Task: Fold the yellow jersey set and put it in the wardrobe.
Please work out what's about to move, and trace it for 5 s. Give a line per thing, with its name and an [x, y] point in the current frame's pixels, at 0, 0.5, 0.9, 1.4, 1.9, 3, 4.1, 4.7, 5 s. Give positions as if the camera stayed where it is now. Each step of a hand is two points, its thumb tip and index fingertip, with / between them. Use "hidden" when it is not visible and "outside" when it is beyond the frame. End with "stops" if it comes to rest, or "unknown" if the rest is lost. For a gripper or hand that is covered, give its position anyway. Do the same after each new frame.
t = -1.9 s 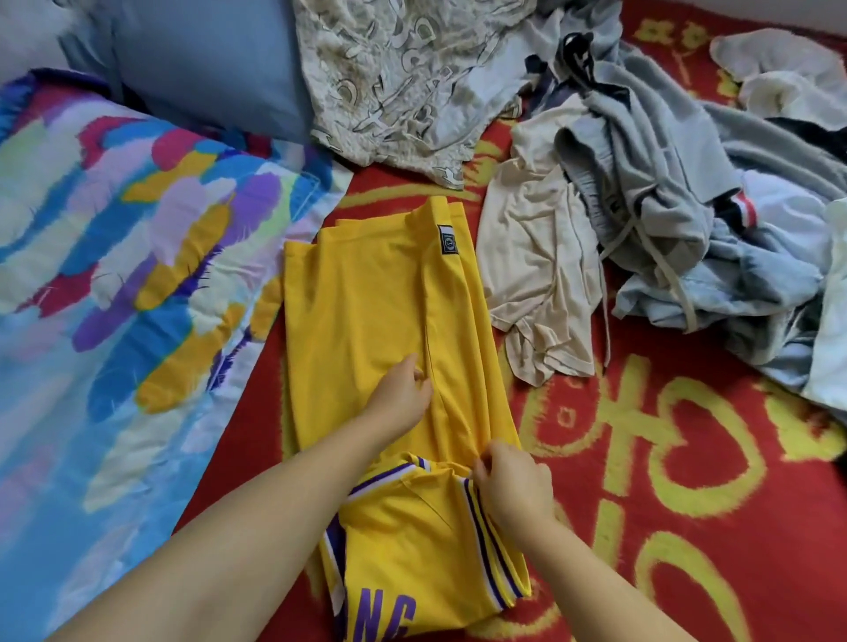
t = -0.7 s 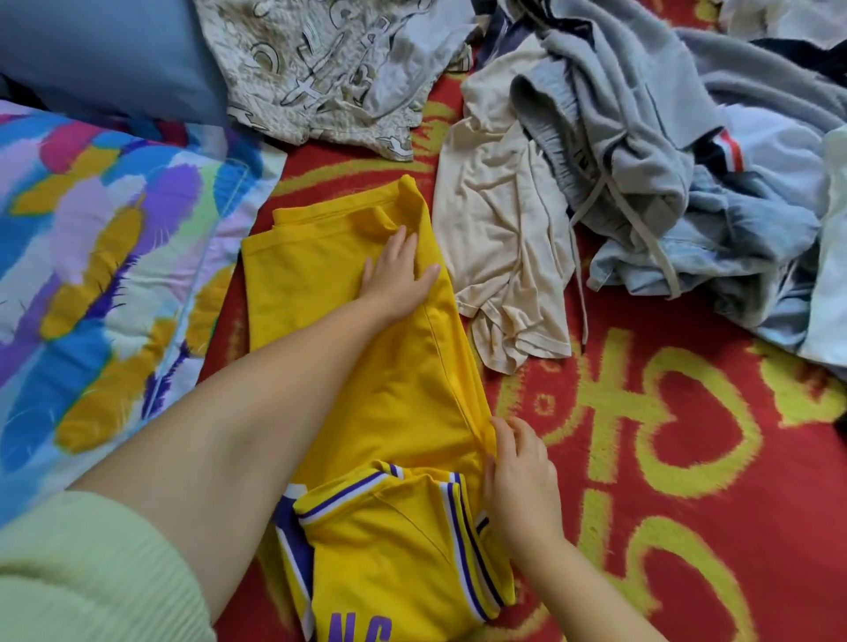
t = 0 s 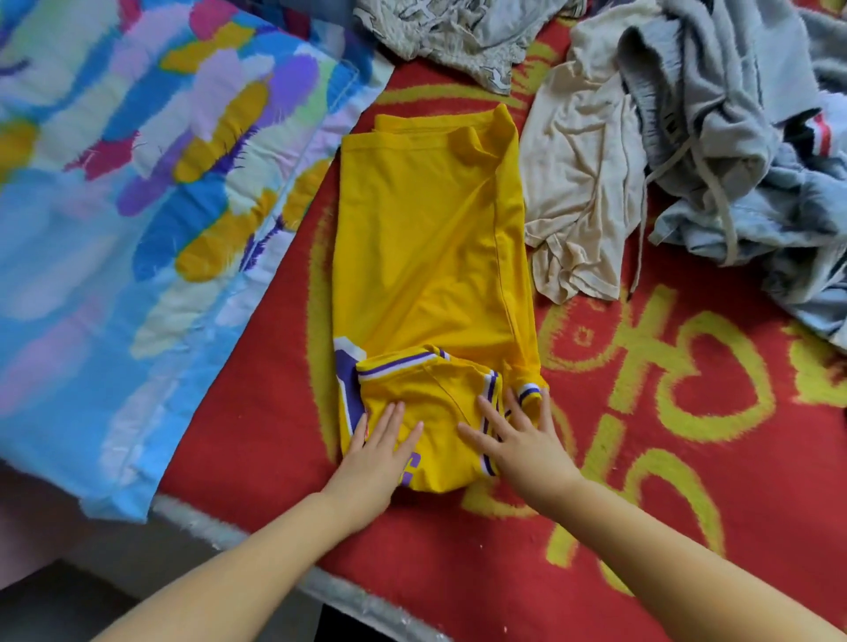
yellow jersey with purple trim: [437, 304] [437, 394] [437, 370] [437, 410] [440, 392] [443, 398] [350, 452] outside outside
left hand: [380, 469]/[414, 415] [353, 456]/[373, 444] [402, 523]/[408, 437] [333, 517]/[400, 488] [390, 322]/[374, 299] [359, 431]/[345, 393] [264, 494]/[319, 401] outside unknown
right hand: [498, 464]/[458, 417] [507, 447]/[504, 449] [468, 529]/[437, 447] [523, 525]/[456, 497] [510, 335]/[509, 297] [528, 437]/[539, 395] [452, 438]/[371, 379] outside outside

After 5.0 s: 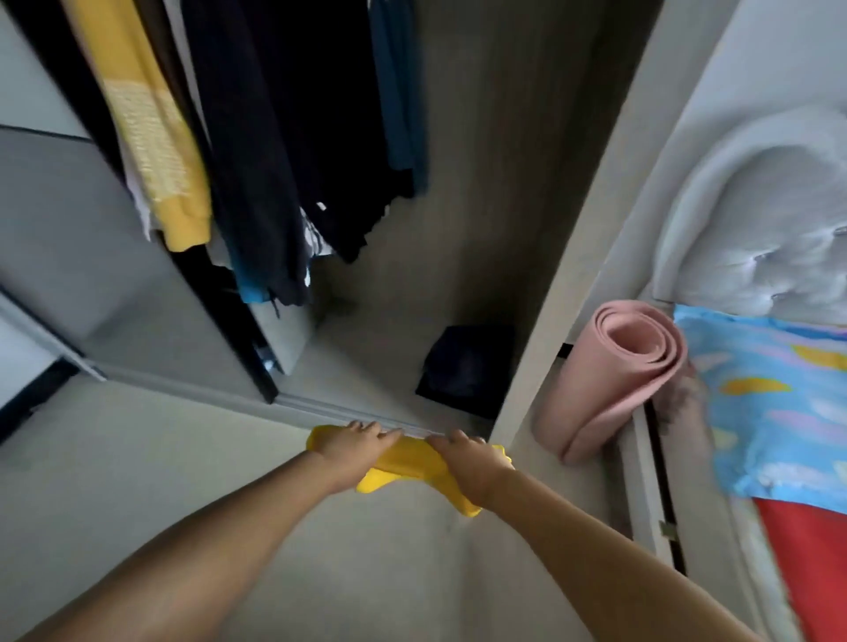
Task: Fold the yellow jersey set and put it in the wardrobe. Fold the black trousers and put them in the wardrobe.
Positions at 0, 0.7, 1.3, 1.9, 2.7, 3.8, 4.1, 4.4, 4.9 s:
yellow jersey with purple trim: [410, 461] [330, 391] [368, 350] [384, 374] [362, 316] hidden hidden hidden hidden
left hand: [355, 450]/[403, 418] [289, 379]/[315, 367] [345, 342]/[360, 335] [367, 387]/[381, 375] [387, 322]/[398, 319] [515, 393]/[539, 400] [674, 574]/[704, 583] outside outside
right hand: [459, 477]/[429, 434] [365, 403]/[345, 374] [387, 352]/[378, 334] [394, 399]/[391, 376] [408, 333]/[414, 331] [546, 504]/[573, 506] outside outside unknown

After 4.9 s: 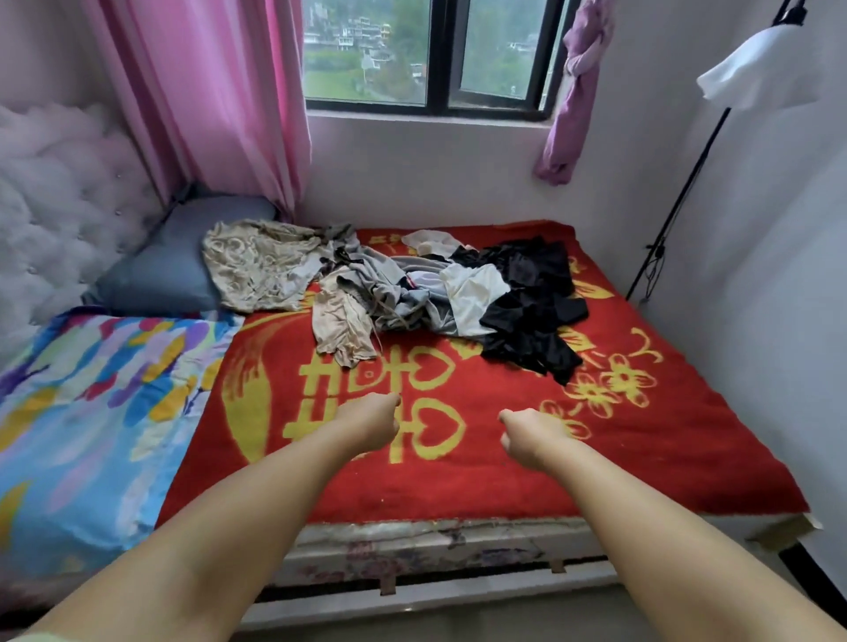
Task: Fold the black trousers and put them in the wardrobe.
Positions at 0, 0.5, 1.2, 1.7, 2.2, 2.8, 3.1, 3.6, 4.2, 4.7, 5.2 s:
black garment with white label: [536, 353] [536, 353] [536, 353] [531, 344] [524, 299] [516, 272] [499, 287] [496, 255] [517, 256] [502, 254] [533, 248]
left hand: [390, 414]/[396, 400] [465, 352]/[465, 348] [503, 359]/[512, 339] [500, 344]/[504, 347] [497, 345]/[502, 327] [485, 275]/[487, 273] [485, 232]/[485, 249] [494, 222]/[499, 218] [505, 181]/[509, 191] [495, 170]/[506, 158] [494, 204]/[498, 202]
right hand: [503, 429]/[504, 421] [549, 366]/[547, 368] [555, 374]/[550, 353] [559, 379]/[546, 377] [531, 317]/[521, 322] [569, 195]/[569, 191] [585, 216]/[579, 217] [532, 191]/[526, 191] [553, 178]/[554, 190] [524, 174]/[515, 174] [555, 159]/[553, 161]

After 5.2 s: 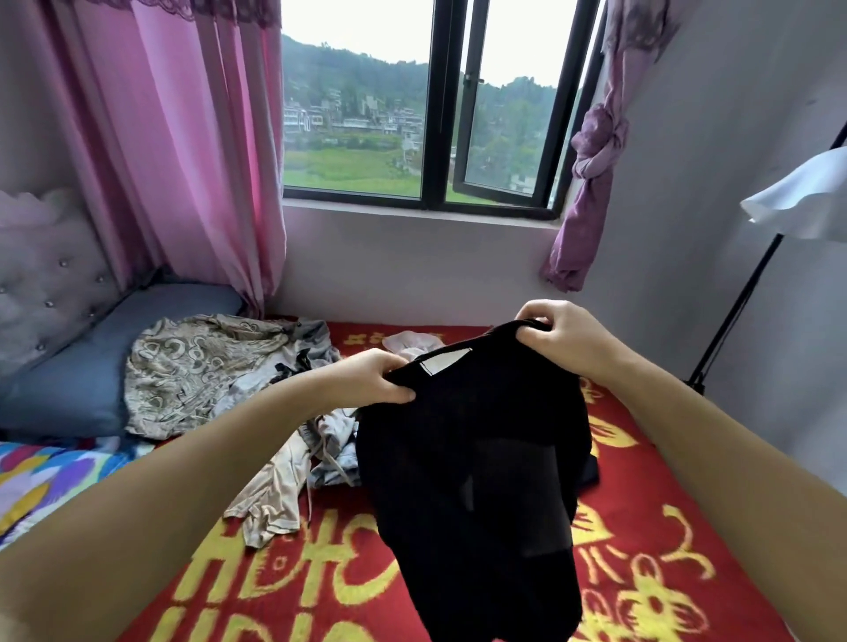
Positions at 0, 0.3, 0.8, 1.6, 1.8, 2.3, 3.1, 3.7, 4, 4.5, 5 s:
black garment with white label: [476, 477] [451, 455] [434, 448] [436, 455] [424, 456] [430, 435] [376, 441] [373, 424] [367, 424] [384, 427] [389, 348]
left hand: [416, 394]/[418, 395] [399, 345]/[386, 357] [341, 331]/[331, 338] [324, 318]/[332, 321] [368, 311]/[379, 315] [423, 323]/[429, 277] [423, 274]/[442, 275] [399, 304]/[416, 305] [371, 291]/[382, 292] [316, 293]/[323, 295] [339, 249]/[344, 240]
right hand: [516, 331]/[512, 336] [578, 345]/[558, 347] [562, 376]/[534, 373] [546, 342]/[537, 350] [506, 310]/[498, 325] [454, 332]/[420, 313] [472, 433]/[463, 432] [429, 488]/[432, 478] [439, 441]/[441, 455] [525, 415]/[514, 401] [549, 332]/[535, 328]

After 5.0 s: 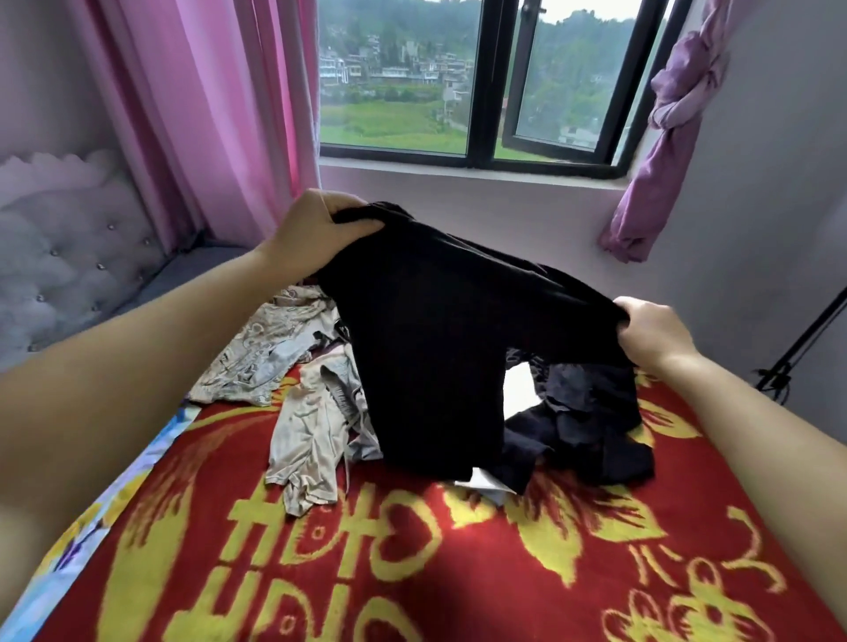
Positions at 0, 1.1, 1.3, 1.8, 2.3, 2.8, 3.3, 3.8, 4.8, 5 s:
black garment with white label: [434, 338] [430, 622] [434, 628] [425, 622] [424, 613] [419, 641] [417, 599] [419, 595] outside outside
left hand: [379, 224]/[386, 214] outside outside outside outside outside [372, 632]/[356, 597] outside outside outside
right hand: [624, 324]/[606, 319] outside [575, 641]/[572, 640] outside outside outside outside/[465, 614] outside outside outside

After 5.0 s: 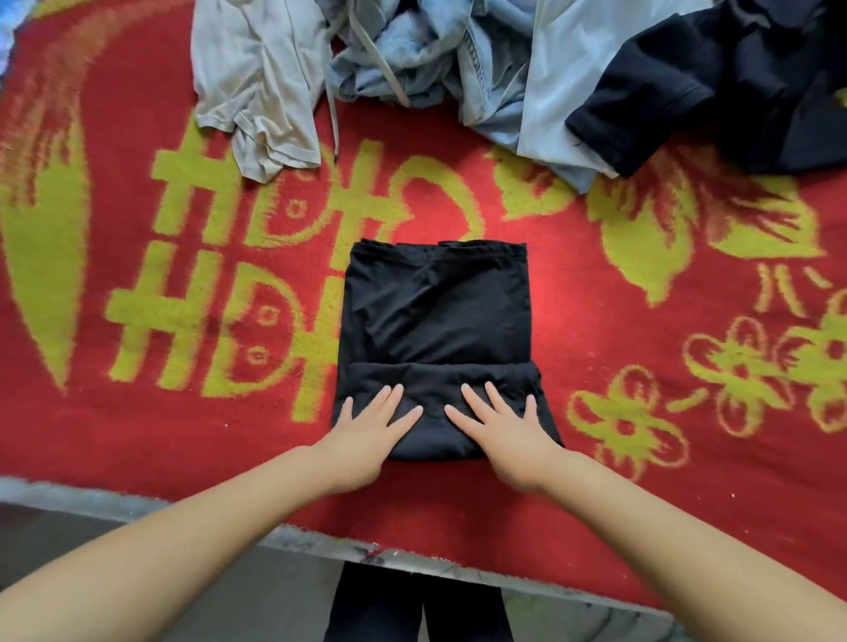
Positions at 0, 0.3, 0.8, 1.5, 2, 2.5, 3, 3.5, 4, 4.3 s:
black garment with white label: [441, 351] [440, 329] [436, 327] [436, 321] [415, 288] outside hidden outside outside outside
left hand: [360, 445]/[418, 403] [359, 309]/[382, 314] [398, 320]/[395, 285] [377, 352]/[417, 301] [309, 339]/[361, 243] unknown
right hand: [499, 441]/[446, 399] [508, 301]/[481, 292] [465, 315]/[467, 281] [480, 358]/[447, 305] [520, 310]/[438, 231] outside unknown

